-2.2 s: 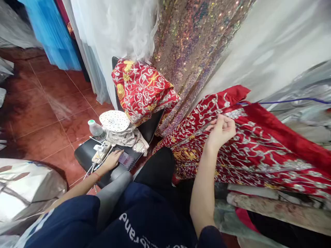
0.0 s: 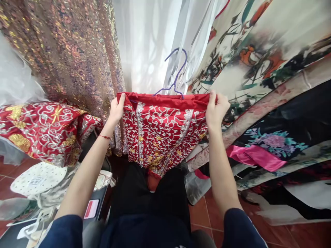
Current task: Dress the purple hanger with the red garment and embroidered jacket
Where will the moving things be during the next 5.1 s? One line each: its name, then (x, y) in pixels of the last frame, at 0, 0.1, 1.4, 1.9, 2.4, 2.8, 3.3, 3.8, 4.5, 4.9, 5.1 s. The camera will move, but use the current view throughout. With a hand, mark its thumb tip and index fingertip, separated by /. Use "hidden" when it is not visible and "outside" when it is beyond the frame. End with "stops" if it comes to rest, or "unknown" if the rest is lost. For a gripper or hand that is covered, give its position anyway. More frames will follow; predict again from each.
red embroidered skirt with drawstring: (161, 131) (161, 132) (170, 133) (168, 130) (168, 131) (169, 130) (166, 132) (166, 128) (169, 133) stops
left hand: (124, 93)/(127, 101) (124, 97)/(128, 103) (129, 124)/(127, 116) (137, 130)/(138, 132) (142, 128)/(145, 126) (144, 130)/(143, 135) (137, 126)/(138, 128) (142, 145)/(144, 146) (140, 151)/(138, 161) (140, 152)/(144, 153) (133, 152)/(135, 146)
right hand: (215, 90)/(212, 104) (207, 94)/(204, 106) (141, 125)/(140, 131) (136, 126)/(137, 131) (141, 113)/(140, 118) (136, 95)/(140, 101) (136, 126)/(133, 119) (140, 165)/(137, 159) (141, 144)/(135, 148) (144, 145)/(143, 148) (150, 146)/(148, 148)

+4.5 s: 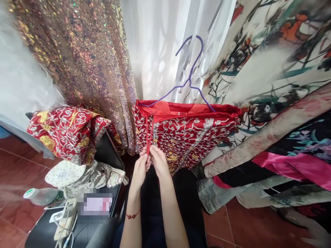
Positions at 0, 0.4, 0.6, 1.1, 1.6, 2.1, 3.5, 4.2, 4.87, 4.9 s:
left hand: (148, 153)/(147, 163) (149, 155)/(153, 155) (142, 153)/(145, 147) (149, 157)/(153, 151) (141, 154)/(144, 148) (144, 146)/(142, 147) (140, 146)/(141, 146) (145, 121)/(145, 120) (140, 114)/(141, 117) (139, 113)/(140, 116)
right hand: (149, 146)/(144, 149) (152, 147)/(152, 150) (159, 148)/(158, 150) (151, 153)/(146, 159) (148, 154)/(148, 161) (151, 159)/(153, 167) (147, 150)/(142, 150) (160, 127)/(162, 119) (168, 114)/(166, 116) (170, 113)/(168, 115)

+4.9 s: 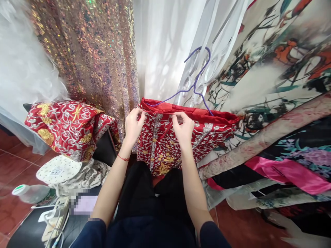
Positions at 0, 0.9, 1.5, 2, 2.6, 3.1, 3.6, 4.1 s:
red embroidered skirt with drawstring: (181, 136) (180, 138) (182, 134) (177, 135) (179, 134) (180, 128) (175, 136) (175, 131)
left hand: (144, 113)/(145, 116) (153, 118)/(152, 120) (151, 113)/(150, 116) (141, 104)/(140, 106) (146, 106)/(149, 98) (141, 92)/(143, 90) (146, 107)/(143, 94) (117, 141)/(120, 136)
right hand: (174, 115)/(171, 117) (166, 117)/(160, 117) (160, 115)/(158, 115) (176, 111)/(172, 112) (213, 118)/(215, 114) (235, 112)/(230, 112) (218, 118)/(219, 111) (102, 138)/(92, 133)

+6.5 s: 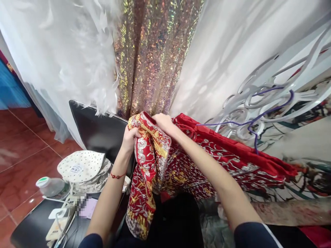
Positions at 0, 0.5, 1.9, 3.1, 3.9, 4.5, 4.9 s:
red and gold embroidered jacket: (147, 162) (158, 152) (187, 158) (165, 143) (182, 131) (244, 148) (234, 151)
left hand: (137, 131)/(136, 131) (163, 138)/(162, 136) unknown
right hand: (152, 125)/(152, 124) (198, 95)/(194, 95) (249, 150)/(240, 142) (276, 168)/(266, 164) (316, 180)/(305, 180) outside (281, 208)/(265, 197)

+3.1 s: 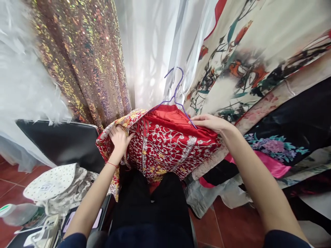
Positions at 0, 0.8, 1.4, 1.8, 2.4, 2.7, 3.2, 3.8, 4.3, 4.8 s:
red and gold embroidered jacket: (122, 134) (128, 120) (168, 118) (168, 123) (161, 135) (164, 134) (160, 135) (164, 133) (168, 135) (162, 134)
left hand: (129, 132)/(120, 128) (121, 106)/(125, 95) (117, 119)/(116, 115) (130, 140)/(128, 136) (157, 137)/(155, 138) (152, 129)/(149, 131) (160, 131)/(159, 133) (171, 150)/(165, 144) (163, 142)/(163, 147) (159, 164)/(157, 164)
right hand: (188, 125)/(189, 125) (208, 123)/(210, 127) (236, 134)/(231, 134) (199, 149)/(195, 148) (161, 144)/(160, 140) (173, 139)/(171, 139) (166, 144)/(163, 141) (208, 146)/(211, 145) (214, 155)/(213, 164) (204, 159)/(204, 163)

